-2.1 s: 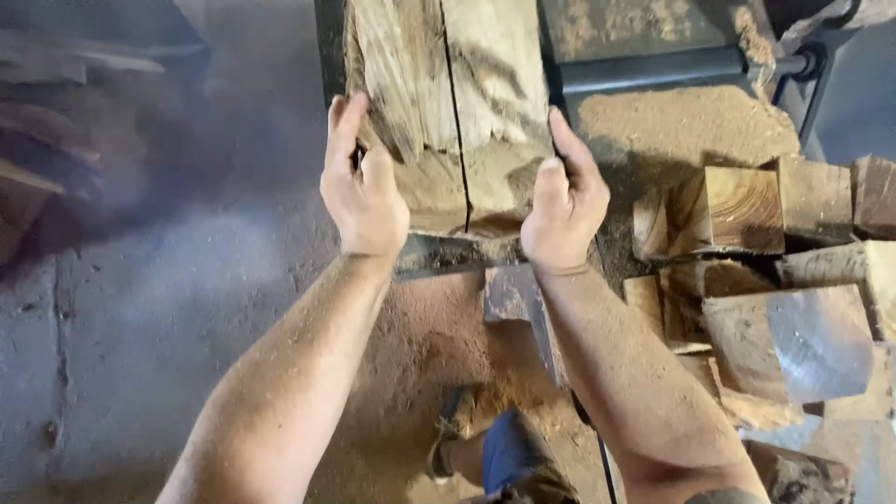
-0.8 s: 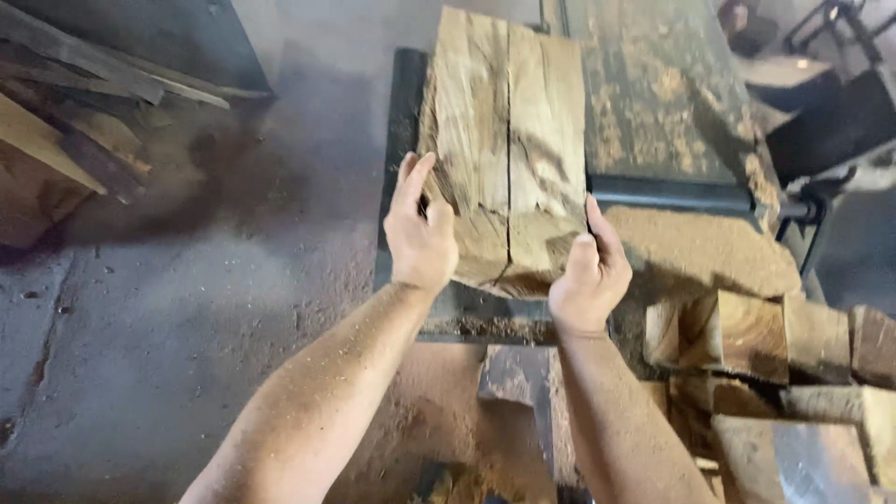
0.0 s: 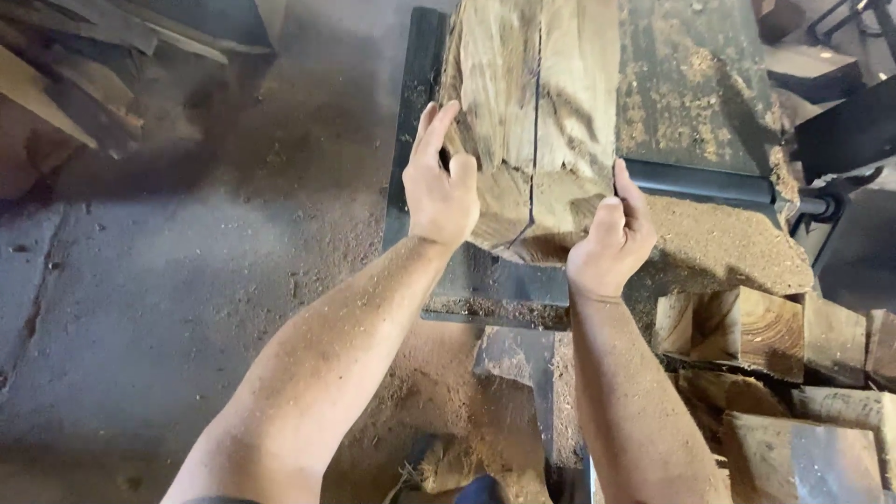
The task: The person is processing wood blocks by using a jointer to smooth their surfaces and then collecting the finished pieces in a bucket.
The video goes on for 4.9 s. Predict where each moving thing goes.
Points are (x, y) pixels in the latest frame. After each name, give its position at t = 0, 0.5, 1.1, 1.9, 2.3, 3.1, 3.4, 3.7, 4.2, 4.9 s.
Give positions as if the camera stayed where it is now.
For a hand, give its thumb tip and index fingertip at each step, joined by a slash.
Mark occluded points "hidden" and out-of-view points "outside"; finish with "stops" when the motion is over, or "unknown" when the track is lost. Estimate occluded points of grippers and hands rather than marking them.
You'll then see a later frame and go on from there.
split log half with orange cut face: (493, 119) (505, 121) (509, 86) (498, 83) (495, 69) (412, 28) (378, 15) (366, 12) (371, 46) (370, 148)
split log half with cracked face and dark mark: (577, 126) (564, 137) (570, 104) (581, 110) (587, 84) (579, 87) (568, 77) (565, 73) (562, 105) (569, 226)
left hand: (458, 159)/(455, 102) (465, 153)/(464, 100) (469, 138)/(462, 79) (468, 132)/(454, 78) (464, 118)/(446, 63) (431, 64)/(381, 52) (391, 73)/(349, 63) (375, 84)/(337, 66) (378, 122)/(334, 93) (337, 222)/(305, 186)
right hand: (612, 197)/(619, 154) (618, 197)/(628, 157) (617, 184)/(629, 149) (605, 175)/(615, 138) (608, 163)/(618, 122) (618, 127)/(632, 99) (564, 78)/(608, 82) (485, 100)/(597, 75) (494, 157)/(607, 120) (513, 321)/(640, 282)

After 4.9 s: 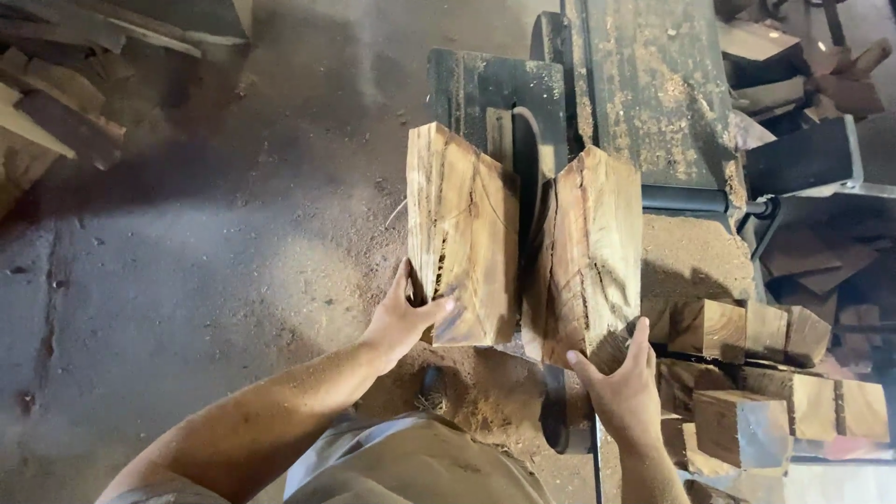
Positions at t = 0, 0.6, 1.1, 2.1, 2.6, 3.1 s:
split log half with orange cut face: (462, 235) (465, 244) (427, 268) hidden hidden outside
left hand: (455, 299)/(405, 257) (441, 263)/(407, 240) (445, 328)/(425, 301) unknown
right hand: (572, 354)/(649, 320) (572, 359)/(639, 331) (497, 497)/(520, 463) outside outside outside

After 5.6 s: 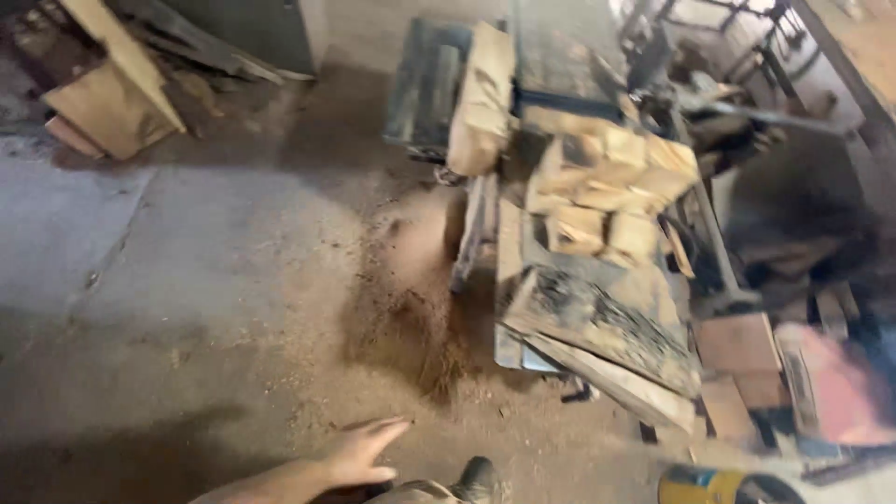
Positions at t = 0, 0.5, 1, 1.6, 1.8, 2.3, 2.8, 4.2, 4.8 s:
split log half with cracked face and dark mark: (482, 98) (482, 98) (482, 98) (482, 83) (484, 89) (479, 114) (506, 154) (415, 128) (438, 129)

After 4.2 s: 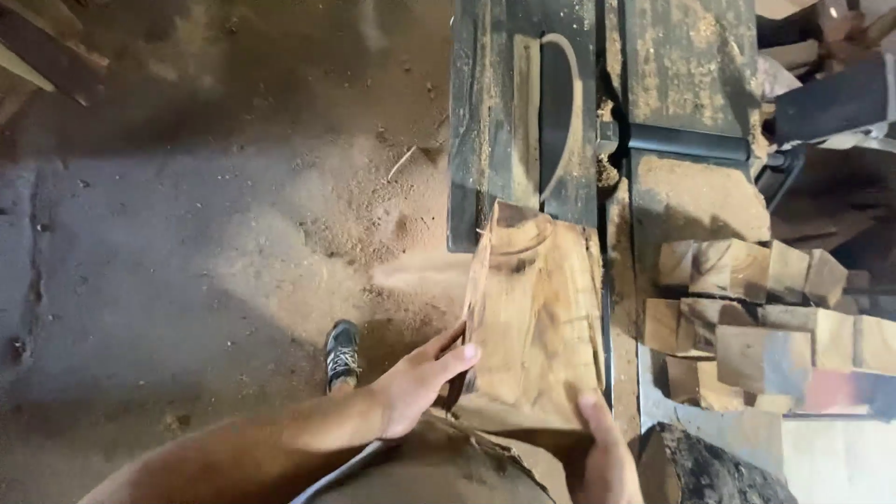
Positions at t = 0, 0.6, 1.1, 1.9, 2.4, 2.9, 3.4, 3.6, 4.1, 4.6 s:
split log half with cracked face and dark mark: (532, 319) (560, 310) (565, 304) (573, 297) (574, 275) (585, 266) (582, 272) (579, 282) (543, 297) (560, 298)
left hand: (478, 351)/(476, 328) (497, 341)/(501, 315) (505, 322)/(498, 305) (491, 355)/(494, 322) (448, 356)/(458, 310) (396, 346)/(410, 327) (426, 322)/(424, 280) (511, 325)/(481, 240) (571, 335)/(535, 285) (599, 334)/(570, 289)
right hand: (545, 370)/(529, 334) (648, 372)/(595, 357) (661, 369)/(612, 357) (656, 353)/(610, 351) (661, 322)/(613, 323) (658, 293)/(623, 290) (664, 295)/(620, 295) (674, 308)/(625, 349) (624, 384)/(696, 306) (647, 376)/(696, 307)

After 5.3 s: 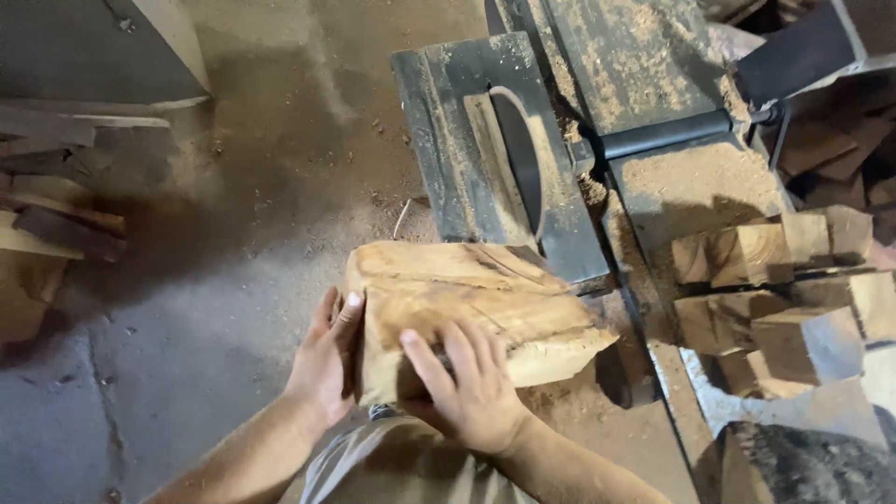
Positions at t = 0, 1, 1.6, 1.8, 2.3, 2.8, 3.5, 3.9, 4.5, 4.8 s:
split log half with cracked face and dark mark: (469, 319) (452, 316) (518, 339) (495, 331) (521, 337) (519, 334) (536, 365) (582, 379) (640, 357) (640, 346)
left hand: (352, 305)/(341, 288) (354, 293)/(352, 260) (402, 229)/(419, 240) (406, 306)/(453, 313) (522, 353)/(482, 355) (519, 346)/(476, 339) (527, 370)/(493, 346) (562, 383)/(535, 357) (621, 363)/(567, 350) (618, 346)/(571, 335)
right hand: (390, 409)/(414, 333) (557, 328)/(518, 329) (559, 380)/(551, 359) (550, 392)/(548, 376) (645, 468)/(631, 398) (806, 489)/(835, 473) (666, 479)/(684, 408) (645, 482)/(644, 385) (711, 456)/(703, 366) (711, 438)/(705, 354)

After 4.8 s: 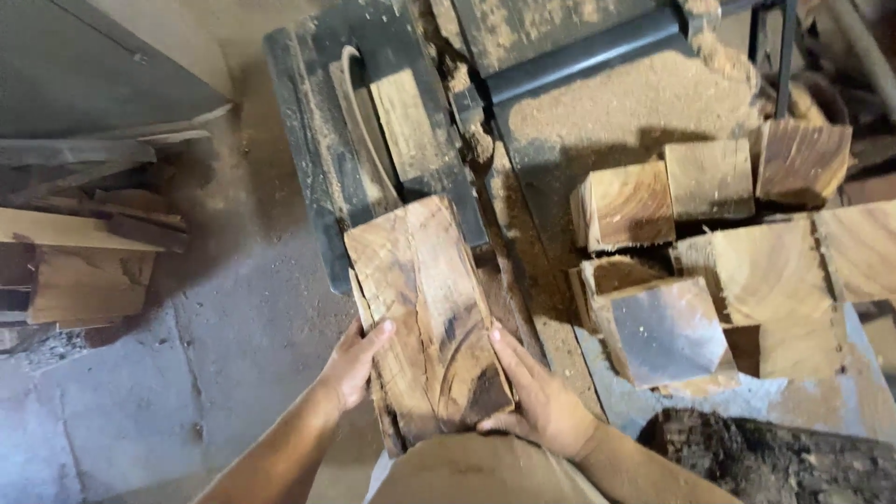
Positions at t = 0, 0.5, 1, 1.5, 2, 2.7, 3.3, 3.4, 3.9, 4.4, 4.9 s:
split log half with cracked face and dark mark: (427, 322) (421, 305) (422, 289) (418, 278) (415, 264) (410, 246) (406, 230) (406, 230) (403, 223) (401, 215) (398, 213)
left hand: (392, 322)/(387, 309) (380, 309)/(357, 312) (385, 329)/(423, 348) (385, 318)/(409, 345) (380, 306)/(404, 324) (376, 286)/(398, 317) (374, 283)/(373, 295) (374, 280)/(371, 295) (369, 274)/(369, 287) (366, 270)/(368, 281) (363, 265)/(366, 279)
right hand: (479, 430)/(494, 332) (479, 403)/(483, 321) (485, 386)/(477, 322) (529, 355)/(473, 317) (522, 341)/(470, 303) (481, 347)/(463, 289) (459, 340)/(461, 266) (457, 340)/(461, 265) (458, 328)/(456, 256) (450, 312)/(456, 247) (453, 307)/(452, 244)

